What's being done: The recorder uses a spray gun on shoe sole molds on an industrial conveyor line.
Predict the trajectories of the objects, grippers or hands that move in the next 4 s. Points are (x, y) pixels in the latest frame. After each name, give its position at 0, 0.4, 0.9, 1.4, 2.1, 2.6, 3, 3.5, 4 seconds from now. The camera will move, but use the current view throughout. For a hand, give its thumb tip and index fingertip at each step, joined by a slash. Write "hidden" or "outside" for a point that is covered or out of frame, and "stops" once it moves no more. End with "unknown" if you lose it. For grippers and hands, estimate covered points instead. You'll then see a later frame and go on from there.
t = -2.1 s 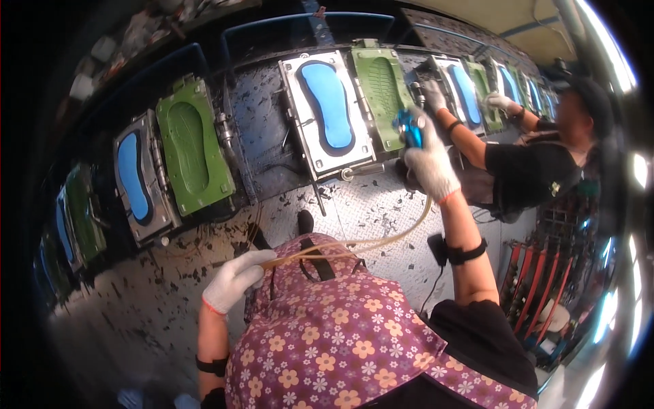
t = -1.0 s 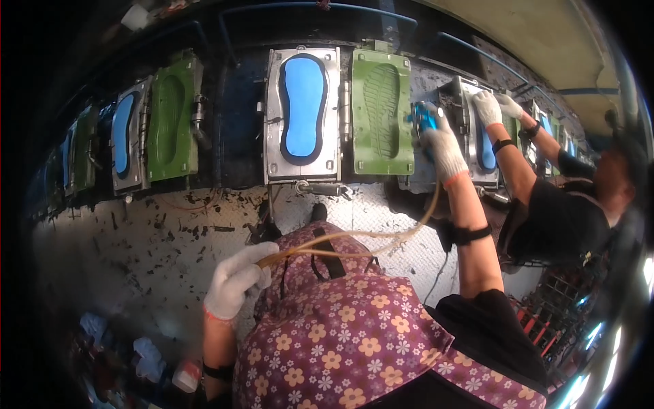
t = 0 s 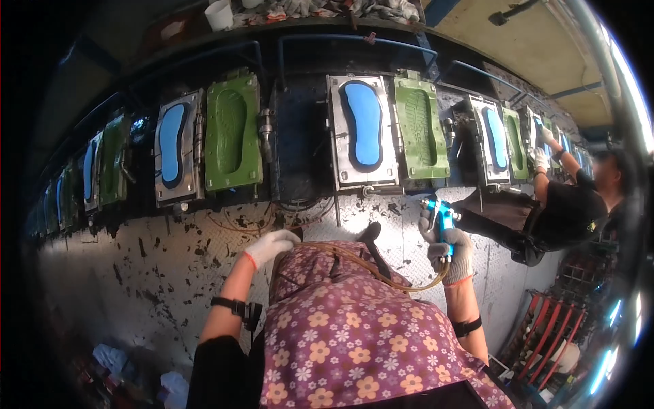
blue spray gun: (441, 219) (452, 247) (470, 247) (499, 233) (516, 215) (527, 214) (524, 202) (527, 181) hidden
yellow twin hose: (368, 268) (376, 271) (415, 270) (451, 261) (487, 248) (506, 240) (514, 225) (505, 236) (523, 182)
left hand: (292, 243)/(299, 241) (290, 175)/(289, 161) (287, 167)/(288, 159) (242, 267)/(240, 261) (456, 164)/(440, 151) (438, 127)/(435, 132) (417, 138)/(415, 135) (470, 233)/(464, 237) (486, 224)/(484, 223)
right hand: (446, 235)/(432, 209) (452, 270)/(443, 232) (470, 270)/(466, 231) (500, 256)/(494, 218) (520, 234)/(509, 203) (533, 228)/(522, 203) (531, 215)/(518, 192) (530, 193)/(525, 168) (531, 110)/(529, 95)

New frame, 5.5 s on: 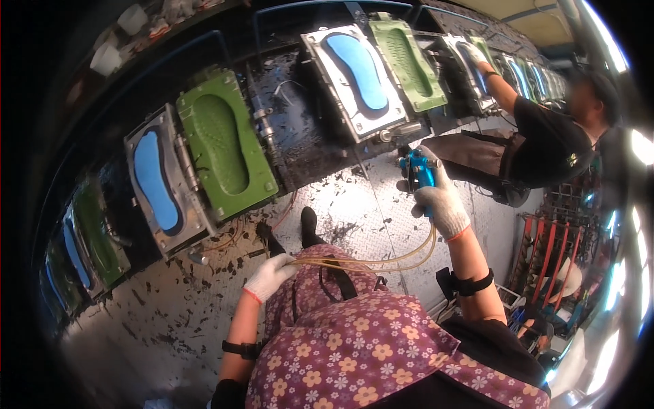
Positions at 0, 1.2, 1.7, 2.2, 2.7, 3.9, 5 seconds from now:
blue spray gun: (420, 172) (437, 33) (444, 45) (489, 91) (496, 152) (518, 147) (505, 58)
yellow twin hose: (373, 264) (456, 145) (450, 145) (482, 167) (481, 181) (500, 170) (517, 116)
left hand: (297, 266)/(296, 263) (404, 199)/(403, 194) (402, 196)/(401, 195) (392, 199)/(387, 189) (308, 94)/(308, 74) (309, 98)/(301, 94) (507, 135)/(506, 146)
right hand: (421, 195)/(420, 146) (446, 46)/(429, 27) (449, 55)/(441, 35) (496, 98)/(478, 80) (503, 165)/(487, 136) (526, 158)/(511, 135) (507, 68)/(503, 49)

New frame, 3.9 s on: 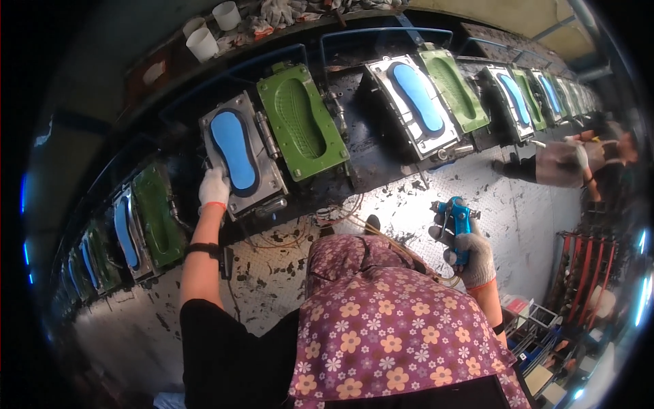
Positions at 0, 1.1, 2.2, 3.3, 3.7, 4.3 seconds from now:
blue spray gun: (459, 222) (472, 74) (525, 58) (536, 54) (556, 107) (580, 93)
yellow twin hose: (414, 260) (492, 161) (516, 135) (556, 124) (567, 150) (573, 135)
left hand: (225, 178)/(220, 173) (477, 191)/(476, 205) (482, 182)/(478, 184) (549, 145)/(548, 143) (546, 149)/(545, 148) (549, 152)/(548, 153)
right hand: (462, 244)/(455, 201) (477, 89)/(468, 60) (523, 68)/(523, 49) (538, 60)/(534, 54) (560, 114)/(551, 99) (580, 100)/(579, 86)

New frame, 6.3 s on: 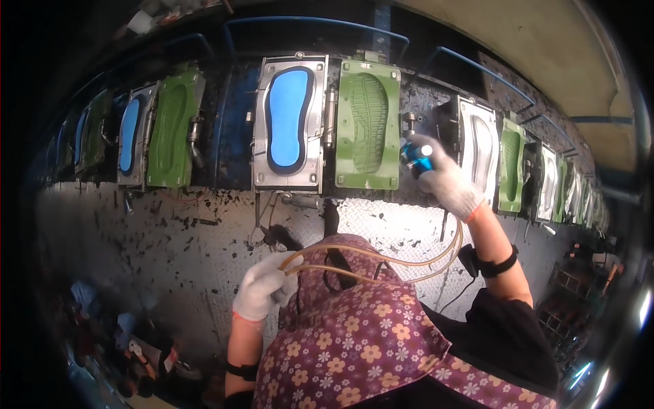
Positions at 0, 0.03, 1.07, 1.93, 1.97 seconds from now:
blue spray gun: (416, 157) (414, 156) (375, 202) hidden hidden
yellow twin hose: (386, 268) (388, 269) (347, 245) hidden hidden
left hand: (277, 271)/(293, 255) (283, 272)/(298, 257) (221, 243)/(223, 228) (243, 272)/(244, 261) (248, 271)/(249, 259)
right hand: (431, 162)/(422, 122) (426, 165)/(414, 126) (366, 205)/(368, 182) (375, 190)/(373, 185) (379, 189)/(377, 184)

